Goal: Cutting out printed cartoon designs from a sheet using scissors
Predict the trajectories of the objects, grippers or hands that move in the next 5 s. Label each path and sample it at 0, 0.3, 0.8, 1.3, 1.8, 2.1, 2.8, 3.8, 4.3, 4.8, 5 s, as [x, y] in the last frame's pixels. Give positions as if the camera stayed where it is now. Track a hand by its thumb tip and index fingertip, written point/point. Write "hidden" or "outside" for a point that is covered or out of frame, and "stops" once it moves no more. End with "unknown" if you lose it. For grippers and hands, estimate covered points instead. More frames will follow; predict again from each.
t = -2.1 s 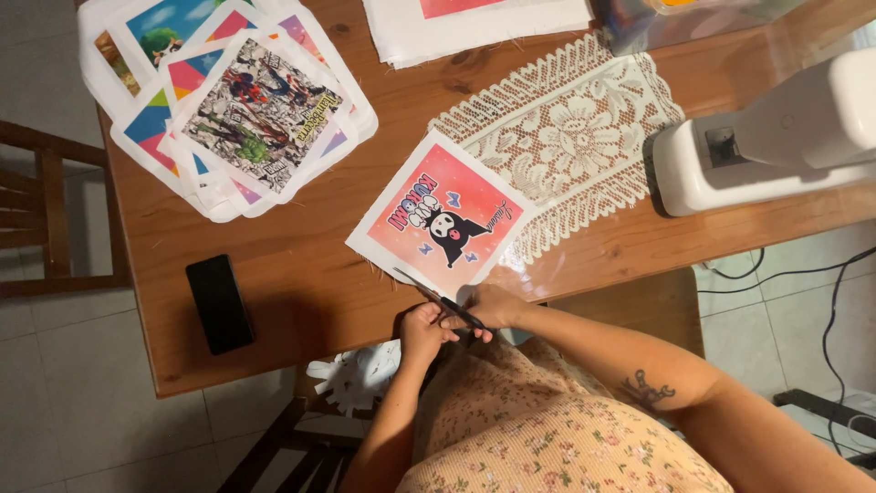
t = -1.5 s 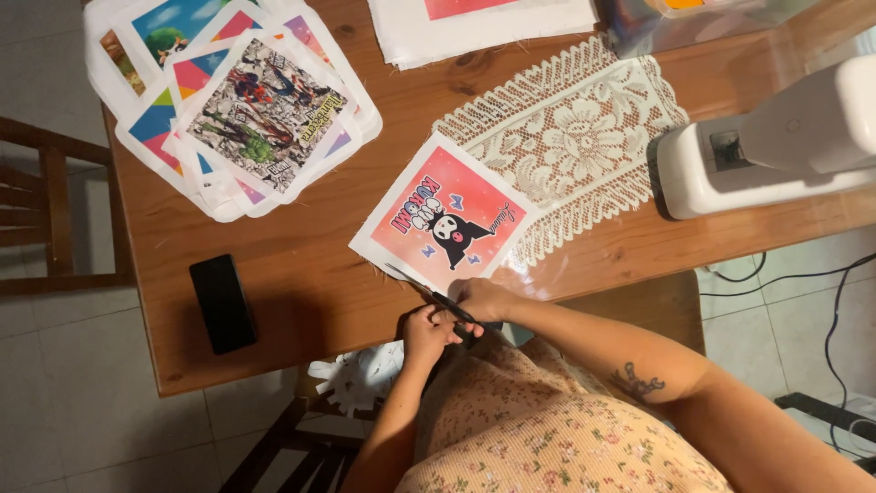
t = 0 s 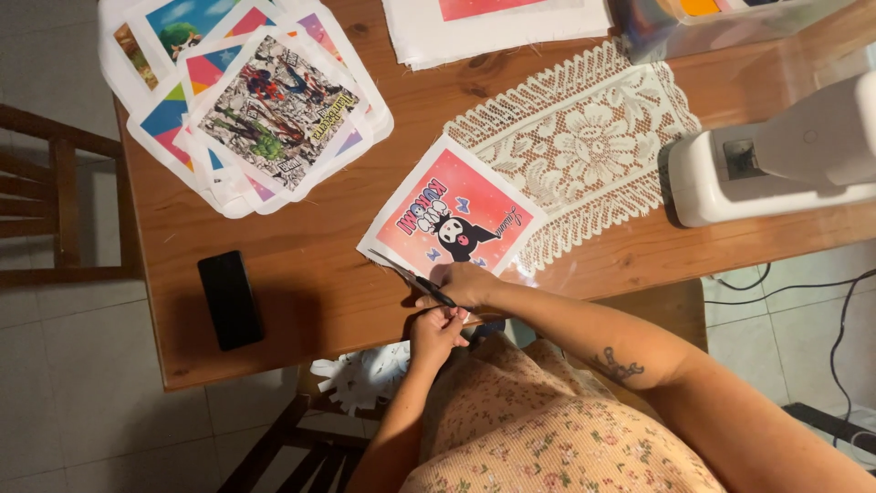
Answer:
black-handled scissors: [416, 281] [412, 276] [404, 272] [396, 267] [390, 264] [389, 265] [446, 225] [474, 209] [518, 311] [495, 326] [484, 324]
pink Kuromi printed fabric square: [452, 223] [452, 224] [452, 225] [451, 225] [449, 224] [452, 226] [450, 226] [446, 204] [452, 207] stops
left hand: [461, 315]/[461, 318] [458, 319]/[460, 321] [459, 319]/[461, 320] [460, 321]/[462, 324] [462, 322]/[465, 324] [464, 324]/[467, 325] [387, 389]/[390, 395] [457, 324]/[448, 290] [446, 298]/[428, 279] [431, 296]/[420, 283] [429, 295]/[428, 293]
right hand: [425, 300]/[440, 308] [417, 297]/[428, 296] [416, 294]/[427, 301] [413, 289]/[416, 299] [400, 288]/[409, 293] [402, 288]/[410, 294] [477, 245]/[481, 224] [507, 233]/[507, 198] [521, 333]/[530, 346] [493, 354]/[508, 359] [479, 351]/[498, 358]

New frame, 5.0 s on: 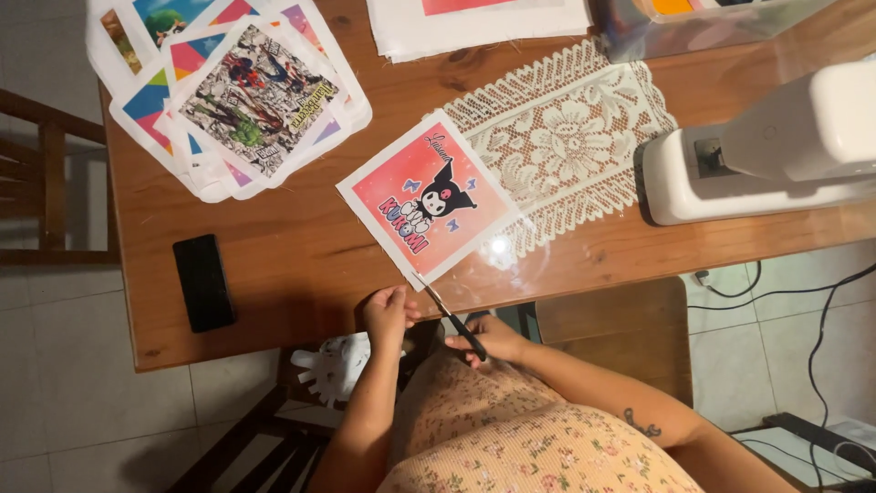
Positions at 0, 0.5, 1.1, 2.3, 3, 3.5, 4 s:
black-handled scissors: [450, 318] [438, 318] [436, 318] [435, 317] [433, 312] [431, 307] [426, 302]
left hand: [402, 288]/[402, 287] [414, 288]/[410, 288] [412, 288]/[411, 289] [413, 291]/[411, 290] [416, 298]/[417, 295] [419, 301]/[423, 300] [422, 301]/[425, 299]
right hand: [444, 344]/[464, 351] [428, 345]/[449, 352] [425, 347]/[449, 355] [428, 348]/[455, 357] [418, 338]/[445, 347] [418, 334]/[442, 339] [422, 331]/[440, 334]

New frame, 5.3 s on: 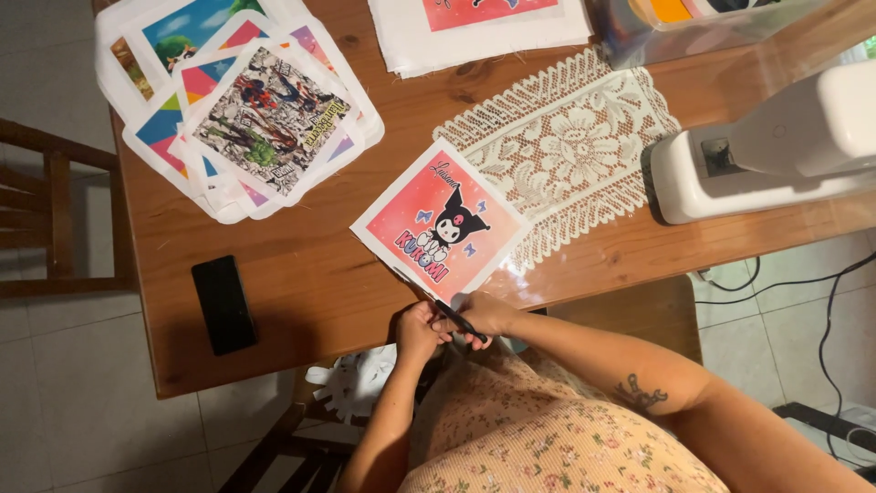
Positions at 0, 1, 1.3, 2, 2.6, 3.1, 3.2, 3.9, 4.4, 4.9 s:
black-handled scissors: [439, 304] [426, 297] [421, 294] [412, 289] [401, 283] [396, 282] [394, 281] [388, 277] [382, 272] [374, 265]
right hand: [442, 333]/[457, 336] [433, 322]/[442, 324] [429, 321]/[436, 324] [421, 315]/[429, 320] [416, 311]/[420, 316] [407, 301]/[415, 311] [406, 302]/[418, 311] [402, 299]/[407, 305] [395, 292]/[400, 302] [390, 288]/[394, 298]

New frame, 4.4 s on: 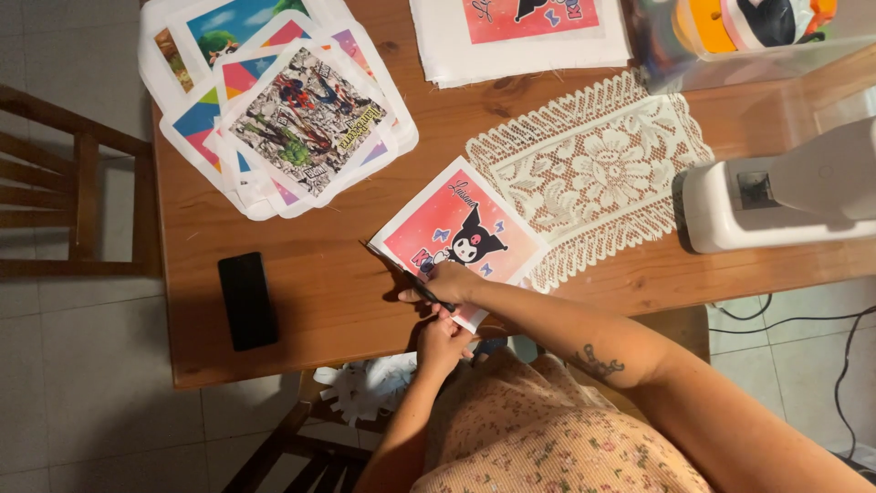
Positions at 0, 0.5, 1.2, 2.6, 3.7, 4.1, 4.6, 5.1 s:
black-handled scissors: [409, 278] [402, 270] [396, 268] [471, 191] [508, 330] [492, 334] [484, 337] [486, 341]
pink Kuromi printed fabric square: [460, 241] [461, 241] [461, 243] [460, 213] stops
left hand: [468, 329]/[469, 329] [470, 330]/[470, 333] [472, 339]/[472, 342] [470, 322]/[453, 289] [443, 295]/[425, 283] [419, 285]/[418, 282] [426, 288]/[427, 286] [435, 289]/[430, 289]
right hand: [421, 299]/[425, 309] [416, 295]/[419, 305] [411, 289]/[418, 302] [500, 218]/[504, 184] [516, 354]/[521, 369] [493, 359]/[501, 371] [484, 360]/[494, 374] [488, 364]/[495, 378]

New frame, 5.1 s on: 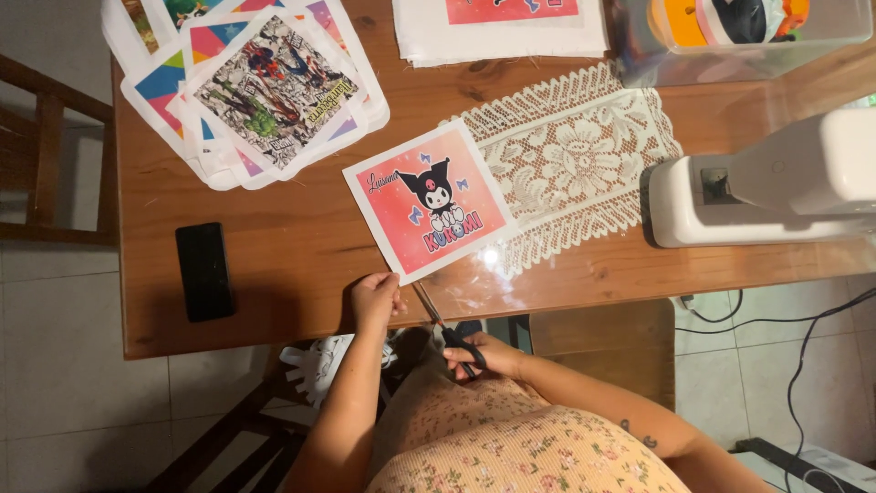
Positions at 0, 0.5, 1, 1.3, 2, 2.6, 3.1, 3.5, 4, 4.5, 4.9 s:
left hand: [398, 276]/[395, 275] [414, 288]/[409, 288] [413, 292]/[412, 291] [413, 292]/[411, 292] [414, 295]/[412, 295] [418, 299]/[414, 299] [422, 301]/[414, 301] [414, 303]/[413, 301] [418, 301]/[416, 301] [424, 307]/[421, 308] [412, 301]/[412, 300]

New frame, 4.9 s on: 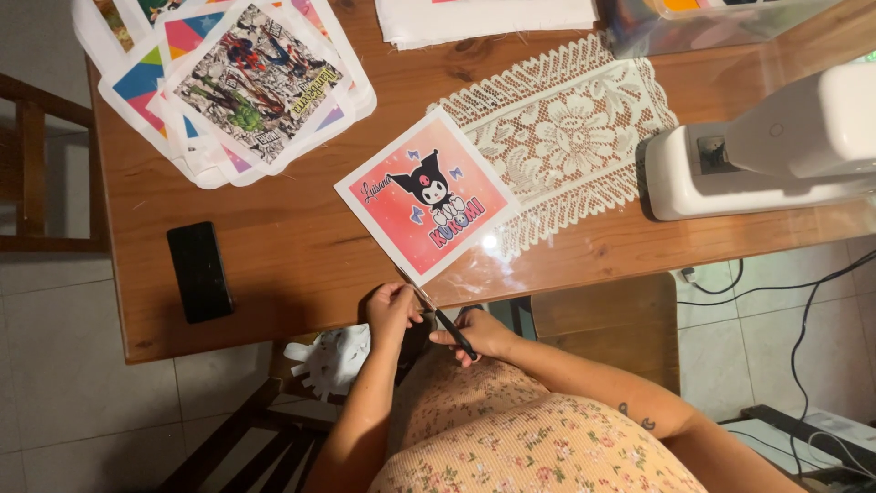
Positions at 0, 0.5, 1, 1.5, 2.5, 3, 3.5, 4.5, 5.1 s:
pink Kuromi printed fabric square: [427, 196] [428, 197] [428, 201] [427, 203] [428, 209] [428, 211] [429, 220] stops
left hand: [410, 288]/[409, 287] [418, 292]/[417, 292] [418, 300]/[420, 296] [420, 301]/[421, 297] [422, 305]/[422, 302] [423, 306]/[423, 304] [434, 318]/[434, 315] [436, 322]/[436, 318] [436, 327]/[436, 321]

